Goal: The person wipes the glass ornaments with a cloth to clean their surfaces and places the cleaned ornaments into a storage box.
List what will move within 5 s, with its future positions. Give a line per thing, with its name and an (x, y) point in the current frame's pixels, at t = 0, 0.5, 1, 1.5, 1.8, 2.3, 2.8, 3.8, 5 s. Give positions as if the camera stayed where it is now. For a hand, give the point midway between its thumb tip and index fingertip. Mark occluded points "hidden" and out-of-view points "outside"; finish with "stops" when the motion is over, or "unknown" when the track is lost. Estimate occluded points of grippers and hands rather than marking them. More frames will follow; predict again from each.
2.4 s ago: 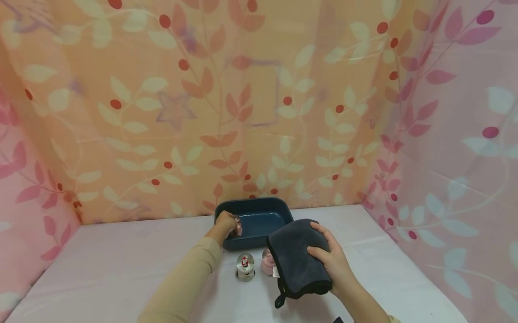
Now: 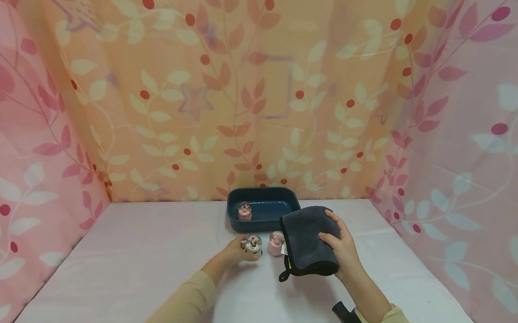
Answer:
dark gray cleaning cloth: (309, 240) (307, 238) (303, 235) (302, 234) (299, 234) (293, 233) (281, 231) (261, 225) (278, 223)
Santa snow globe with white base: (253, 246) (254, 245) (252, 241) (245, 234) (247, 232) (252, 226) (259, 229) (255, 242) (254, 233)
left hand: (252, 250) (255, 250) (254, 248) (252, 240) (254, 238) (259, 229) (265, 230) (267, 242) (250, 229)
right hand: (322, 223) (320, 220) (315, 219) (315, 218) (312, 218) (305, 217) (290, 216) (263, 236) (284, 223)

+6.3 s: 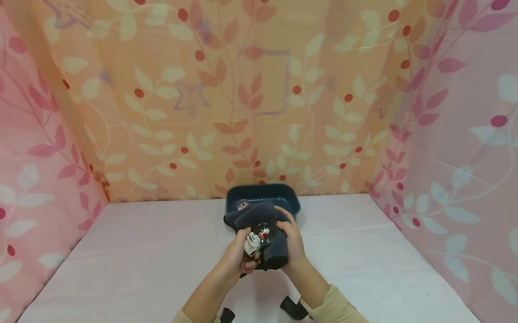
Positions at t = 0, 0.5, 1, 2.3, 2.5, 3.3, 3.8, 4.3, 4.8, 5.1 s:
dark gray cleaning cloth: (265, 224) (274, 227) (262, 227) (267, 237) (271, 235) (272, 223) (260, 225) (269, 231) (274, 229) (270, 232)
Santa snow globe with white base: (257, 239) (250, 234) (250, 252) (258, 239) (259, 241) (253, 234) (250, 242) (258, 239) (251, 234) (250, 237)
left hand: (255, 238) (250, 234) (255, 241) (251, 234) (254, 237) (245, 231) (249, 233) (250, 235) (241, 229) (243, 227)
right hand: (273, 214) (283, 217) (258, 257) (277, 223) (278, 223) (278, 221) (262, 233) (274, 221) (281, 220) (270, 224)

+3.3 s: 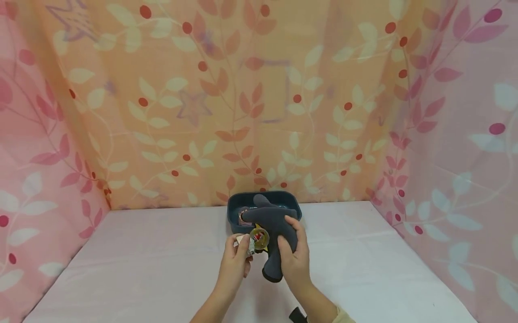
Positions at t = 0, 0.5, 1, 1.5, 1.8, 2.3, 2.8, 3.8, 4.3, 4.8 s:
dark gray cleaning cloth: (274, 229) (261, 231) (271, 237) (275, 235) (271, 238) (272, 247) (272, 247) (256, 239) (267, 239) (273, 236)
Santa snow globe with white base: (255, 240) (251, 249) (260, 246) (253, 240) (251, 244) (252, 243) (248, 246) (247, 258) (247, 256) (243, 251)
right hand: (280, 228) (264, 239) (275, 228) (282, 227) (271, 230) (271, 236) (274, 233) (256, 246) (268, 229) (277, 229)

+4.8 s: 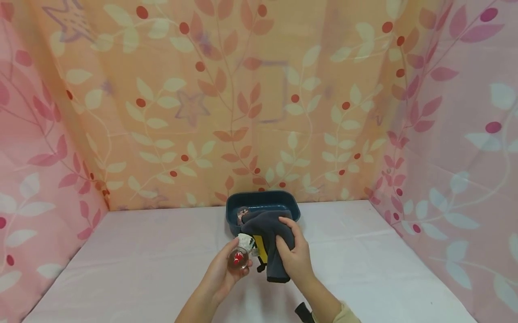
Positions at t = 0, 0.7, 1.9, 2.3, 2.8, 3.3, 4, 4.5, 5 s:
dark gray cleaning cloth: (271, 236) (260, 240) (252, 235) (261, 238) (274, 232) (256, 236) (265, 239) (275, 231) (255, 238)
right hand: (275, 229) (260, 237) (253, 247) (262, 235) (281, 223) (261, 240) (267, 228) (283, 221) (257, 242)

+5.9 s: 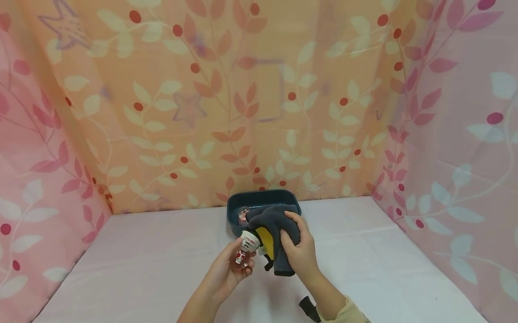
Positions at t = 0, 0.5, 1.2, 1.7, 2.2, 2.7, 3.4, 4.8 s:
dark gray cleaning cloth: (274, 231) (253, 237) (268, 230) (257, 240) (262, 246) (265, 238) (266, 238) (273, 236)
Santa snow globe with white base: (244, 249) (242, 257) (243, 251) (245, 257) (249, 261) (248, 253) (248, 250) (242, 246)
left hand: (245, 239) (243, 243) (242, 240) (246, 246) (250, 252) (246, 246) (244, 243) (241, 240)
right hand: (280, 223) (255, 242) (272, 220) (257, 228) (261, 233) (268, 222) (269, 225) (279, 220)

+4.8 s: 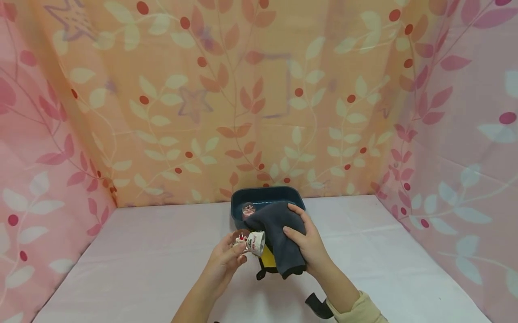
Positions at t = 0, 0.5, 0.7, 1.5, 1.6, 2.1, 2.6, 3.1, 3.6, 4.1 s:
dark gray cleaning cloth: (278, 233) (284, 231) (278, 232) (279, 233) (285, 233) (310, 229) (318, 239) (316, 243) stops
Santa snow globe with white base: (248, 242) (249, 237) (252, 236) (252, 235) (249, 229) (252, 211) (258, 207) (266, 208) (267, 210) (269, 212)
left hand: (246, 237) (247, 230) (250, 231) (248, 230) (244, 225) (250, 207) (258, 204) (265, 205) stops
right hand: (285, 217) (293, 214) (284, 219) (283, 219) (288, 217) (315, 213) (323, 221) (321, 227) stops

